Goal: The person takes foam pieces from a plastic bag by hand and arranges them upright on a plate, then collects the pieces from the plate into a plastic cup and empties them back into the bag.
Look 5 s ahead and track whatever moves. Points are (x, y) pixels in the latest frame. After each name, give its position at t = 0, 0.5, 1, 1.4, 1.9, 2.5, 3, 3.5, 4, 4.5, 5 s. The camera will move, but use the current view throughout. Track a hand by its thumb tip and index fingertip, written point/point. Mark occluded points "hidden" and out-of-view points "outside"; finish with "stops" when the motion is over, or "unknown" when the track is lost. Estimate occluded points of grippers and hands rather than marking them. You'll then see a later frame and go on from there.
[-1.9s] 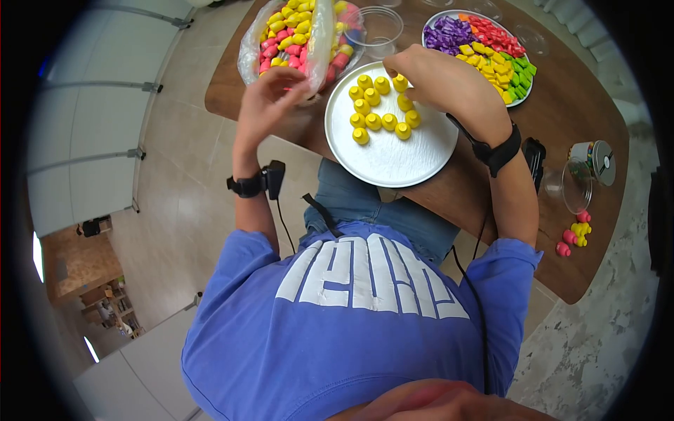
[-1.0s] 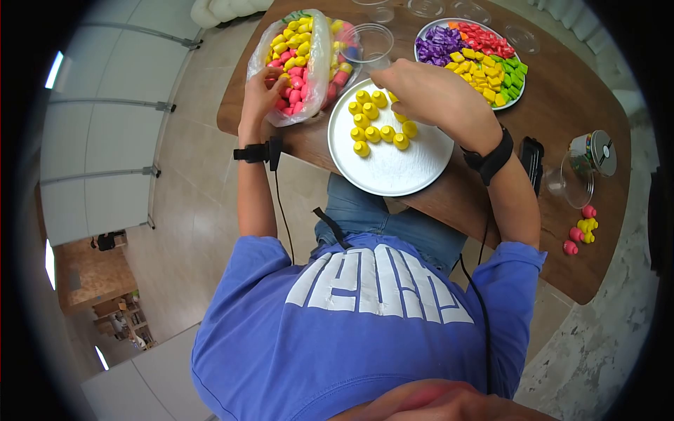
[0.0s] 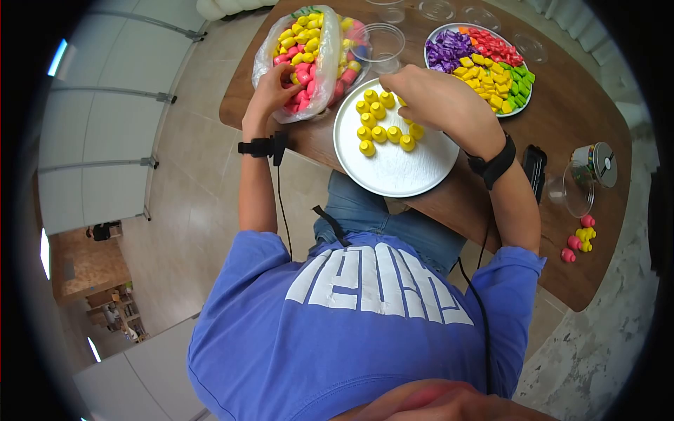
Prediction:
yellow foam piece: (295, 78) (289, 76) (309, 79) (291, 78) hidden hidden hidden hidden hidden hidden hidden
yellow foam piece: hidden hidden hidden hidden hidden (292, 54) (348, 87) (360, 93) (370, 98) (394, 120) hidden
left hand: (304, 85)/(296, 70) (298, 81)/(287, 66) (319, 88)/(297, 68) (304, 84)/(282, 69) (298, 73)/(287, 65) (292, 62)/(284, 59) (352, 96)/(351, 87) (362, 102)/(361, 97) (325, 101)/(327, 95) (299, 66)/(293, 58) (316, 62)/(308, 51)
right hand: (403, 105)/(392, 84) (404, 103)/(392, 82) (379, 99)/(361, 82) (380, 100)/(366, 82) (387, 103)/(375, 81) (391, 105)/(380, 83) (365, 92)/(337, 78) (378, 106)/(352, 81) (392, 109)/(376, 94) (393, 111)/(379, 95) (384, 105)/(370, 84)

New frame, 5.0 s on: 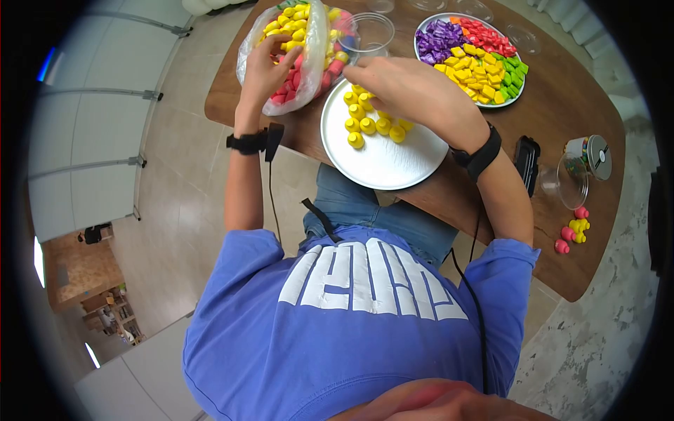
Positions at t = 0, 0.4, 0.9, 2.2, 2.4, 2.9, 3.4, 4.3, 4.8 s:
yellow foam piece: (291, 46) (329, 78) (372, 90) hidden hidden (383, 103) stops
yellow foam piece: hidden hidden hidden hidden hidden hidden (286, 38) (342, 59) (385, 81)
left hand: (302, 53)/(294, 42) (342, 84)/(332, 58) (311, 80)/(304, 66) (310, 85)/(305, 77) (304, 85)/(299, 76) (294, 77)/(286, 68) (298, 41)/(291, 36) (353, 90)/(350, 89) (326, 92)/(325, 90)
right hand: (373, 96)/(358, 75) (345, 92)/(316, 62) (378, 99)/(353, 76) (377, 95)/(365, 89) (372, 94)/(364, 89) (381, 91)/(363, 82) (384, 88)/(368, 76) (363, 85)/(351, 74) (388, 87)/(382, 76)

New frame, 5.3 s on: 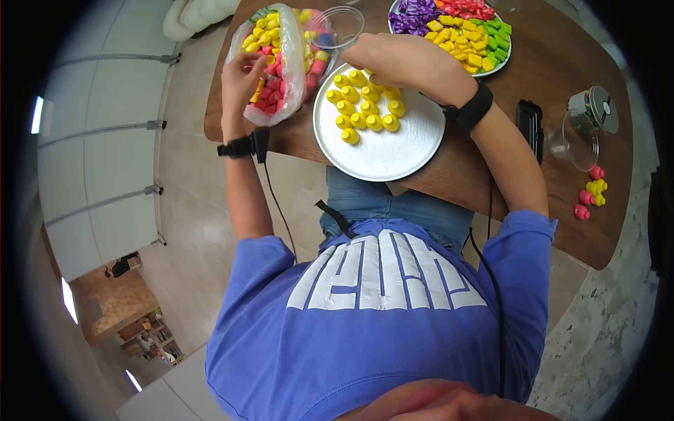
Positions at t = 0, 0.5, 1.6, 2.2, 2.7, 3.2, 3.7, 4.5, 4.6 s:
yellow foam piece: hidden (249, 48) (349, 98) (353, 105) stops
left hand: (267, 59)/(262, 57) (267, 42)/(256, 40) (301, 106)/(298, 100) (262, 93)/(258, 87) (266, 79)/(253, 79) (258, 83)/(249, 80) (261, 86)/(255, 82) (255, 80)/(246, 79) (251, 78)/(241, 77)
right hand: (371, 65)/(358, 60) (357, 68)/(353, 63) (352, 98)/(344, 88) (359, 83)/(340, 70) (357, 85)/(341, 69) (356, 84)/(336, 66) unknown

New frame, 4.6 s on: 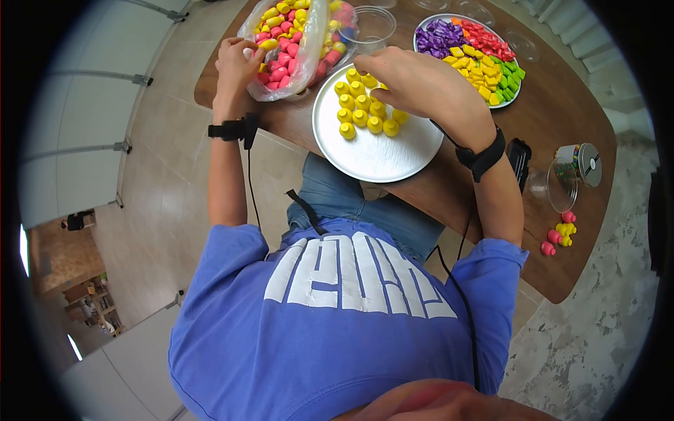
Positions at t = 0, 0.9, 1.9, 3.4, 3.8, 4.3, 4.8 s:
yellow foam piece: hidden (340, 77) (388, 98) (375, 95) stops
yellow foam piece: hidden hidden hidden (275, 20) (281, 26) (352, 85) (386, 87)
left hand: (263, 50)/(253, 46) (338, 82)/(339, 71) (386, 104)/(386, 89) (281, 27)/(275, 14) (293, 30)/(282, 17) (363, 95)/(354, 62) (325, 84)/(327, 76)
right hand: (379, 89)/(369, 67) (387, 90)/(374, 66) (397, 77)/(398, 64) (397, 81)/(392, 58) (393, 78)/(386, 54) (362, 82)/(361, 67) (401, 78)/(400, 72)

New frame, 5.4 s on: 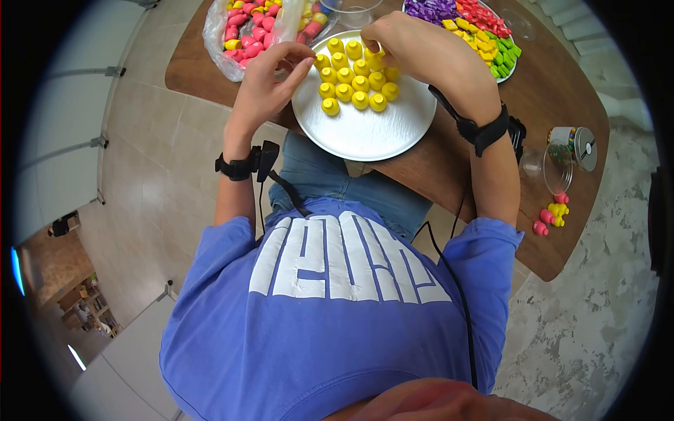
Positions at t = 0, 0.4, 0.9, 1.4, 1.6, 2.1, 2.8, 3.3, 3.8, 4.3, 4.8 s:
left hand: (309, 62)/(311, 54) (311, 62)/(313, 54) (306, 62)/(307, 55) (301, 62)/(302, 54) (299, 58)/(300, 51) (271, 6)/(264, 1) (282, 3)/outside (260, 2)/outside (308, 70)/(307, 60) (293, 50)/(292, 41) (276, 28)/(274, 19)
right hand: (381, 52)/(378, 44) (389, 46)/(386, 44) (392, 54)/(393, 51) (394, 51)/(390, 43) (391, 55)/(386, 45) (389, 52)/(380, 36) (390, 50)/(383, 29) stops

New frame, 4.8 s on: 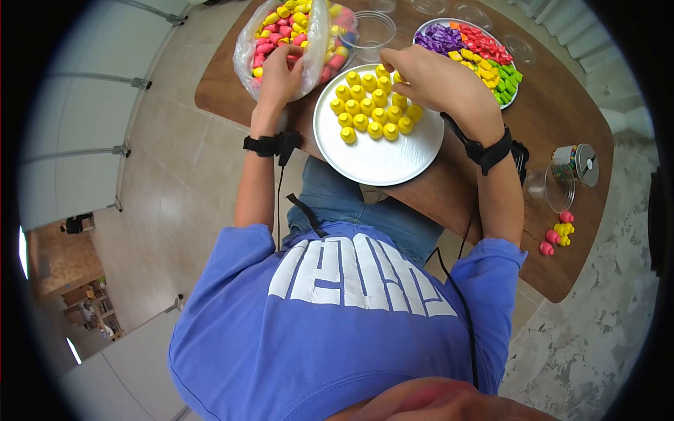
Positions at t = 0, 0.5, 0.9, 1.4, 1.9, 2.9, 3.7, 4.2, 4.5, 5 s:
yellow foam piece: hidden hidden (301, 80) (337, 115) stops
yellow foam piece: hidden hidden hidden hidden hidden (293, 64) (279, 68) (278, 68) (286, 63) (326, 111)
left hand: (300, 59)/(299, 51) (313, 65)/(312, 50) (306, 87)/(296, 71) (332, 123)/(329, 105) (291, 61)/(287, 53) (293, 75)/(290, 69) (292, 65)/(282, 55) (295, 62)/(282, 58) (295, 65)/(277, 52) (328, 117)/(325, 100)

